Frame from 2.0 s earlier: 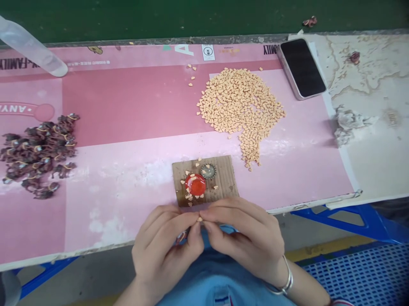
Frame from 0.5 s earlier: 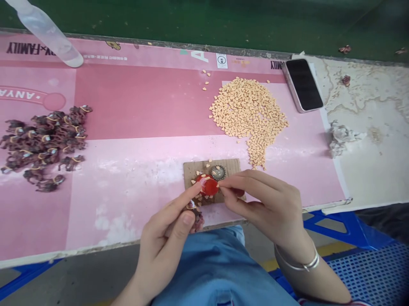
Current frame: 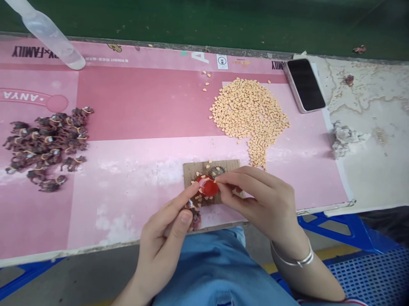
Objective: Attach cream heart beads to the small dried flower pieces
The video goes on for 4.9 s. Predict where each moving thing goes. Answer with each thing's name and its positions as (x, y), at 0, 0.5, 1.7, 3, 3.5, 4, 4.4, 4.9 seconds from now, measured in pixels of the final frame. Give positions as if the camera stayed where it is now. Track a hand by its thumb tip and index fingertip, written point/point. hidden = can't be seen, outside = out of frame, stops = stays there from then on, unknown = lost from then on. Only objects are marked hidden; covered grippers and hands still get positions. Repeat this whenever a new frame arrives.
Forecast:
dark dried flower piece: (194, 217) (194, 216) (195, 77) (241, 20) stops
dark dried flower piece: hidden hidden hidden (50, 184) (56, 183) (85, 202) (179, 237) (180, 236)
cream heart bead: hidden hidden hidden hidden hidden (263, 190) (200, 227) (198, 223)
left hand: (187, 208)/(195, 186) (187, 208)/(194, 186) (169, 88)/(164, 85) (65, 189)/(55, 182) (62, 186)/(53, 182) (96, 209)/(93, 209) (187, 222)/(198, 227) (187, 220)/(197, 232)
right hand: (223, 177)/(215, 188) (225, 174)/(216, 187) (258, 163)/(272, 127) (280, 177)/(270, 184) (279, 179)/(275, 184) (266, 190)/(264, 197) (205, 230)/(202, 249) (210, 218)/(193, 234)

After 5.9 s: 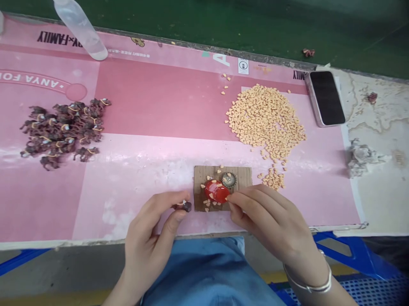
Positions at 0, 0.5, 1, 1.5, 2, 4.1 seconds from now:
dark dried flower piece: (183, 206) (192, 214) (198, 219) (194, 220) (193, 218) (256, 26)
cream heart bead: (227, 199) (231, 200) (231, 207) (225, 199) (244, 182) hidden
left hand: (176, 210)/(186, 196) (189, 214)/(194, 203) (197, 217)/(198, 206) (193, 218)/(193, 206) (193, 215)/(191, 202) unknown
right hand: (231, 201)/(225, 205) (239, 201)/(232, 206) (237, 200)/(227, 212) (233, 194)/(225, 207) (250, 182)/(243, 193) (297, 187)/(302, 191)

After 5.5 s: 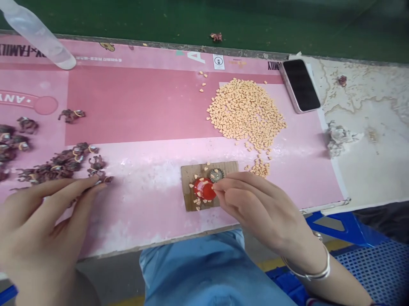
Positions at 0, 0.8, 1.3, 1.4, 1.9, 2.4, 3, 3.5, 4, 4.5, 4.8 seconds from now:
dark dried flower piece: hidden (189, 225) (178, 234) (178, 228) (183, 213) (192, 216) (193, 221) (192, 224) (167, 66) outside outside
cream heart bead: (212, 188) (220, 196) (221, 190) (219, 187) (209, 204) (199, 214) (198, 218) hidden hidden hidden hidden
crumpled white tissue: (341, 139) (341, 139) (341, 139) (341, 139) (341, 139) (341, 139) (341, 139) (341, 139) (341, 139) (341, 139) (336, 129)
right hand: (221, 191)/(219, 209) (229, 195)/(260, 209) (230, 189)/(254, 201) (228, 186)/(250, 199) (218, 198)/(246, 222) (207, 208)/(232, 238) (210, 219)/(218, 248) unknown

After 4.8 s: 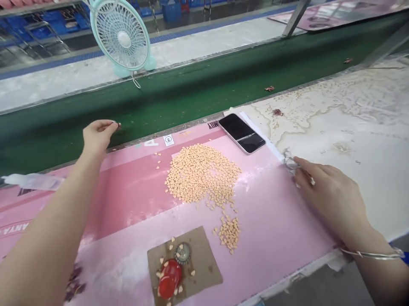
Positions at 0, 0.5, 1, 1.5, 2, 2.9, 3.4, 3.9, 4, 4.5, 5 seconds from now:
dark dried flower piece: (118, 126) hidden hidden hidden hidden (115, 153) stops
cream heart bead: hidden (212, 246) (214, 256) (217, 266) (220, 277) hidden hidden hidden hidden hidden hidden
crumpled white tissue: (291, 162) (301, 251) outside outside (296, 246) (299, 203) stops
left hand: (120, 118)/(115, 125) (212, 236)/(203, 236) outside/(257, 296) unknown
right hand: (294, 169)/(290, 166) (303, 233)/(293, 222) unknown

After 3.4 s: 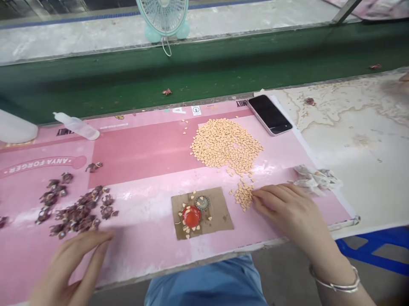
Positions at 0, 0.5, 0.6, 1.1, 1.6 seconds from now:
cream heart bead: hidden (232, 232) (217, 249) (193, 273) (191, 272)
left hand: (104, 250)/(111, 236) (189, 261)/(194, 259) (193, 266)/(202, 264) (184, 271)/(190, 275) (182, 268)/(186, 272)
right hand: (257, 194)/(254, 201) (233, 223)/(231, 234) (217, 239)/(217, 251) (197, 267)/(193, 277) (194, 264)/(188, 276)

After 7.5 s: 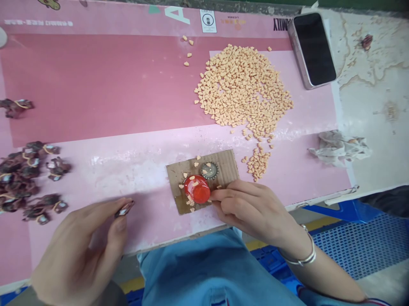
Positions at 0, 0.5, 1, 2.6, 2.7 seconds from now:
dark dried flower piece: (125, 209) (125, 207) (124, 207) (173, 243) (179, 239)
left hand: (122, 217)/(119, 200) (122, 210)/(123, 199) (122, 213)/(121, 198) (162, 239)/(171, 232) (171, 240)/(178, 237)

